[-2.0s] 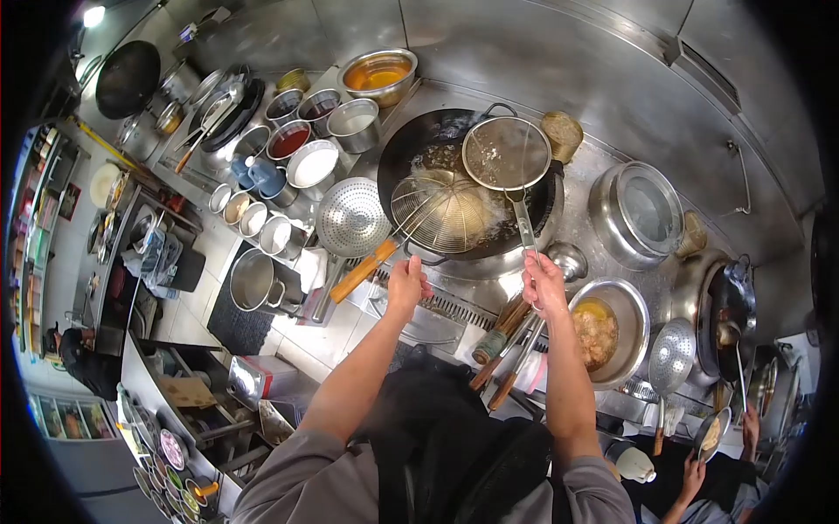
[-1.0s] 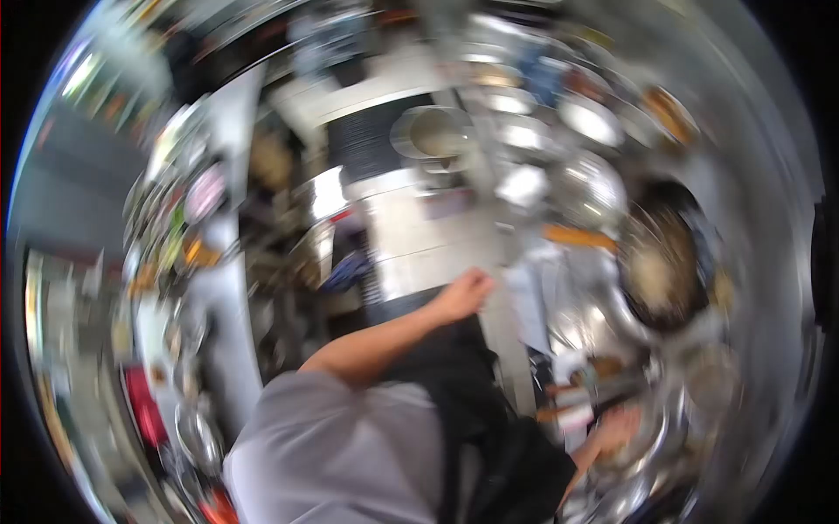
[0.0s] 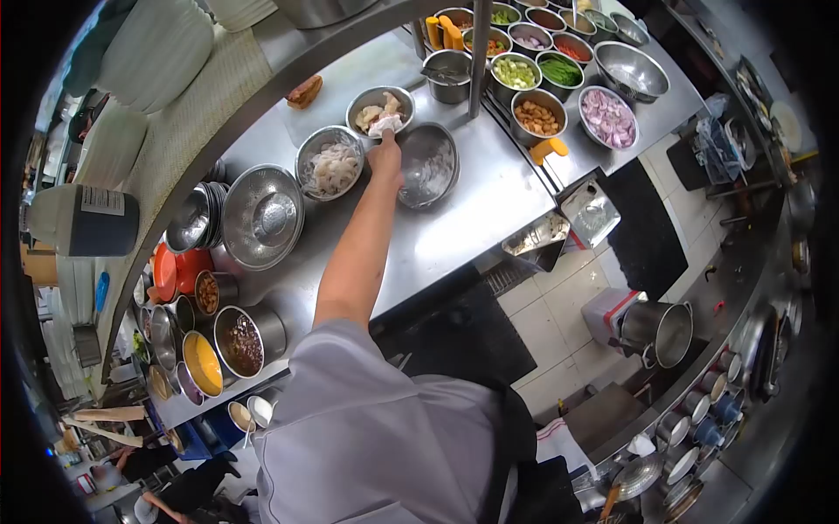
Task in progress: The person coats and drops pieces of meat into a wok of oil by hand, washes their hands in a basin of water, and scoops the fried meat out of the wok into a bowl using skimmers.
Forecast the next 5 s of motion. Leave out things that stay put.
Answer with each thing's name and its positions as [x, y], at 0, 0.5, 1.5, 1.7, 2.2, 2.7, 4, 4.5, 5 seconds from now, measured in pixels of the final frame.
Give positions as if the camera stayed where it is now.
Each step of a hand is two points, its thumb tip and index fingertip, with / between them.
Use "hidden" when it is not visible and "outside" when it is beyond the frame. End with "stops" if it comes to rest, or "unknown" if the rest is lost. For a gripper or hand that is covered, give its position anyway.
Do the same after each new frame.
small steel meat bowl: [380, 113] [382, 90] [646, 518] outside outside outside outside stops
white starch-coated meat piece: [385, 126] [387, 107] [635, 485] outside outside outside hidden hidden hidden
pale yellow meat pieces: [376, 110] [377, 84] [660, 511] outside outside outside outside hidden hidden
left hand: [388, 130]/[384, 147] [382, 113]/[381, 112] [632, 478]/[634, 477] [616, 523]/[618, 523] outside outside outside stops
right hand: [617, 485]/[626, 489] [552, 322]/[565, 303] [630, 496]/[642, 490] outside outside outside outside outside outside

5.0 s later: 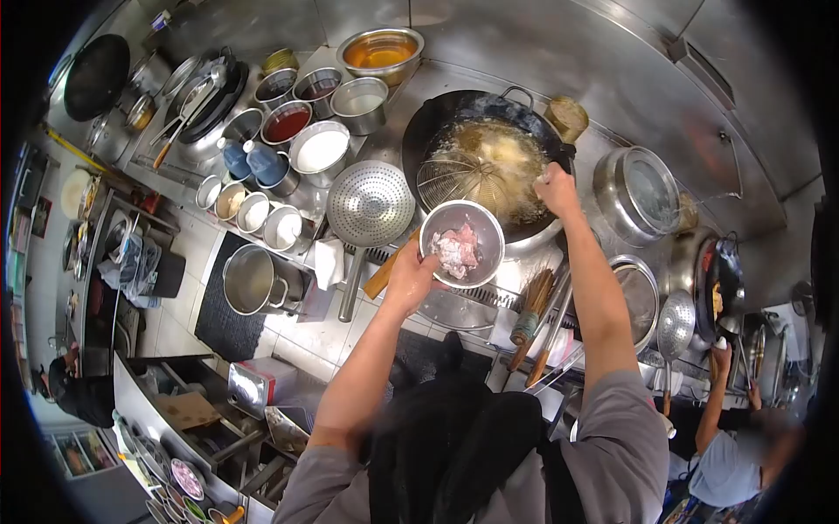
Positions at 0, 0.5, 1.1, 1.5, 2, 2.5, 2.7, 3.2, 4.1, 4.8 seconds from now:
small steel meat bowl: [461, 244] [462, 235] [502, 213] [472, 233] [464, 234] [487, 243] [492, 236] [492, 220] [455, 221] [476, 220]
pink starch-coated meat slice: hidden [456, 241] [510, 199] [513, 155] hidden hidden hidden hidden hidden hidden
pink starch-coated meat slice: hidden hidden hidden hidden hidden hidden [491, 237] [527, 186] [538, 160] hidden
pink starch-coated meat slice: hidden hidden hidden hidden hidden hidden hidden hidden [443, 223] [492, 200]
left hand: [436, 256]/[438, 244] [437, 253]/[441, 241] [472, 227]/[475, 217] [448, 248]/[450, 237] [440, 248]/[442, 238] [462, 254]/[464, 247] [468, 248]/[469, 237] [467, 235]/[468, 225] [429, 238]/[431, 234] [452, 237]/[447, 233]
right hand: [539, 180]/[547, 174] [473, 246]/[466, 235] [518, 187]/[520, 189] [509, 143]/[513, 141] [486, 214]/[478, 203] [515, 222]/[521, 218] [509, 222]/[512, 215] [530, 184]/[524, 183] [539, 159]/[540, 149] [495, 198]/[492, 192]

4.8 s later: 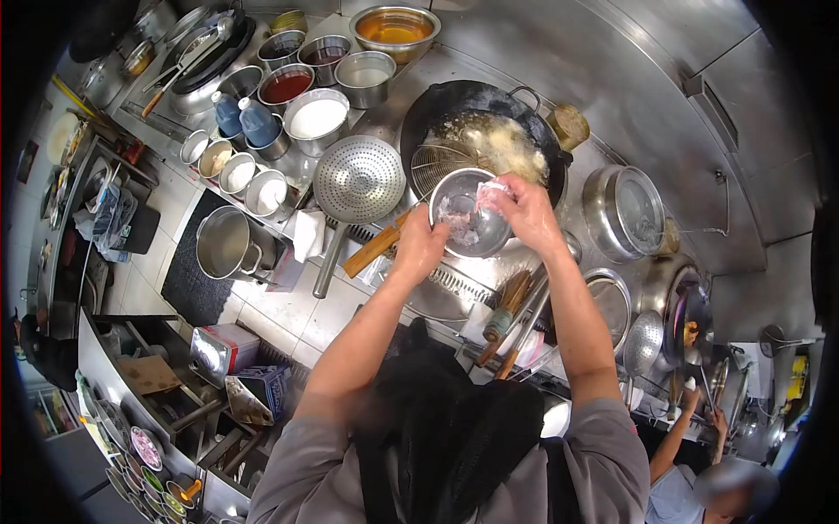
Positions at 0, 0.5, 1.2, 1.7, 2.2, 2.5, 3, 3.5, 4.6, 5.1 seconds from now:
small steel meat bowl: [471, 212] [457, 212] [472, 217] [481, 216] [489, 208] [465, 208] [424, 205] [459, 203] hidden outside
pink starch-coated meat slice: [492, 195] [540, 171] hidden hidden hidden hidden hidden hidden hidden hidden
pink starch-coated meat slice: [458, 223] [446, 224] [480, 206] [485, 207] [522, 178] [543, 158] [484, 131] hidden hidden hidden
left hand: [443, 226]/[439, 221] [425, 226]/[427, 216] [446, 228]/[442, 223] [451, 226]/[449, 221] [459, 217]/[455, 214] [436, 220]/[435, 217] [396, 225]/[399, 217] [432, 219]/[423, 213] unknown
right hand: [495, 194]/[492, 188] [542, 179]/[543, 164] [489, 214]/[481, 198] [488, 207]/[481, 199] [527, 168]/[523, 162] [544, 156]/[540, 149] [505, 119]/[509, 107] [482, 202]/[483, 188] unknown

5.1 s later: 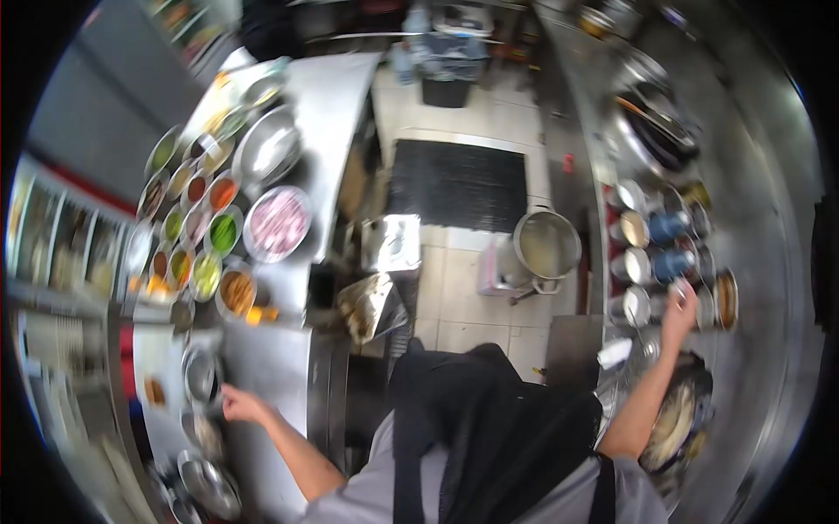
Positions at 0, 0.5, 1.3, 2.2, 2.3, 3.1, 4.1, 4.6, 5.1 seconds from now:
left hand: [227, 380]/[234, 387] [422, 95]/[416, 94] [469, 29]/[466, 31] [648, 75]/[645, 79] [651, 73]/[650, 78] [646, 65]/[646, 64] [548, 117]/[548, 117] [549, 211]/[553, 215] [614, 402]/[630, 408]
right hand: [676, 291]/[683, 281] [639, 157]/[642, 155] [635, 46]/[634, 47] [650, 81]/[650, 85] [649, 77]/[649, 82] [646, 67]/[647, 70] [479, 137]/[472, 139] [450, 230]/[448, 232] [480, 466]/[482, 469]

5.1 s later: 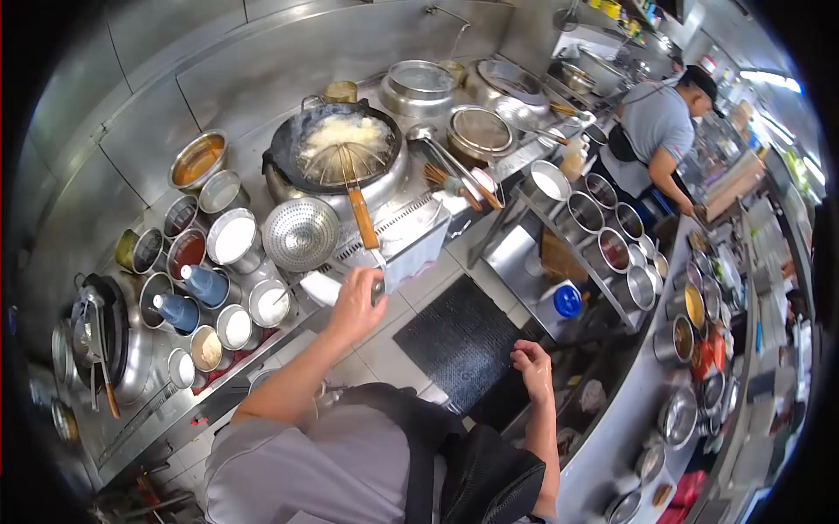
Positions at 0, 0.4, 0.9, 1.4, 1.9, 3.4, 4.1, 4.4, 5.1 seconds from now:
wire spider skimmer with wooden handle: [343, 164] [343, 166] [340, 173] [354, 155] [328, 142] [332, 155] [334, 153] [325, 155] [317, 138]
fine mesh strainer with metal handle: [481, 130] [481, 130] [483, 123] [392, 104] [377, 123] [373, 121] [346, 94] [361, 122] [391, 121]
batch of small fried meat chunks: hidden hidden hidden hidden hidden [342, 157] [346, 157] [336, 156] [328, 138]
left hand: [382, 299]/[377, 277] [381, 232]/[357, 205] [367, 225]/[353, 193] [356, 198]/[338, 172] [362, 181]/[348, 174] [351, 192]/[347, 186] [353, 180]/[350, 175] [349, 186]/[343, 178] [353, 171]/[345, 163]
right hand: [516, 353]/[516, 345] [525, 218]/[524, 211] [500, 159]/[495, 161] [459, 141]/[462, 145] [437, 150]/[441, 153] [447, 132]/[450, 132] [431, 115]/[433, 113] [437, 131]/[438, 131] [450, 135]/[446, 141]

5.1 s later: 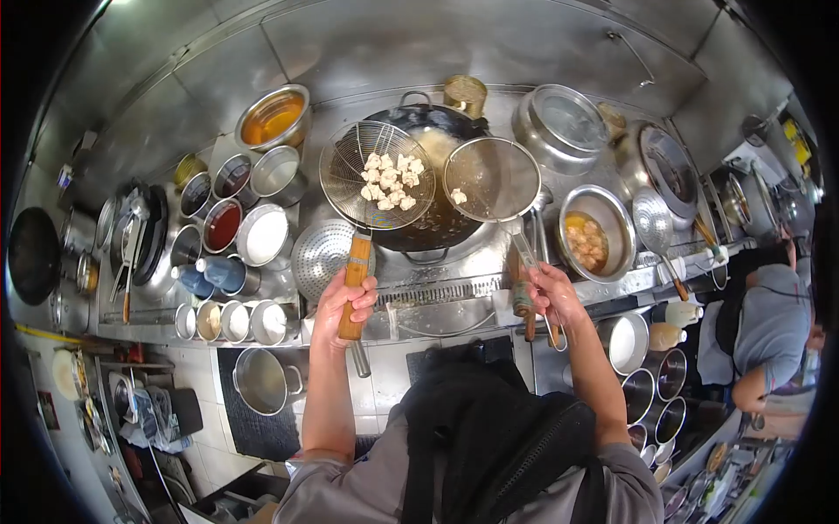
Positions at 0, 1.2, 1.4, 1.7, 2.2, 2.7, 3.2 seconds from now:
wire spider skimmer with wooden handle: [378, 176] [633, 205] [619, 167] [576, 140] [396, 149] [401, 172] [394, 171]
fine mesh strainer with metal handle: [492, 179] [654, 232] [624, 235] [612, 232] [506, 123] [462, 151] [430, 135]
batch of small fried meat chunks: [391, 181] [586, 239] stops
batch of fried meat slices: hidden [452, 171] [452, 171] [452, 171] [452, 171] [418, 184] [402, 177]
left hand: [360, 292]/[362, 266] [584, 290]/[584, 246] [578, 282]/[575, 237] [555, 273]/[542, 221] [403, 252]/[382, 221] [426, 258]/[417, 237] [387, 254]/[391, 240]
right hand: [534, 269]/[526, 270] [641, 322]/[641, 321] [627, 316]/[627, 317] [626, 314]/[628, 315] [556, 231]/[559, 231] [484, 241]/[485, 249] [493, 253]/[496, 252]

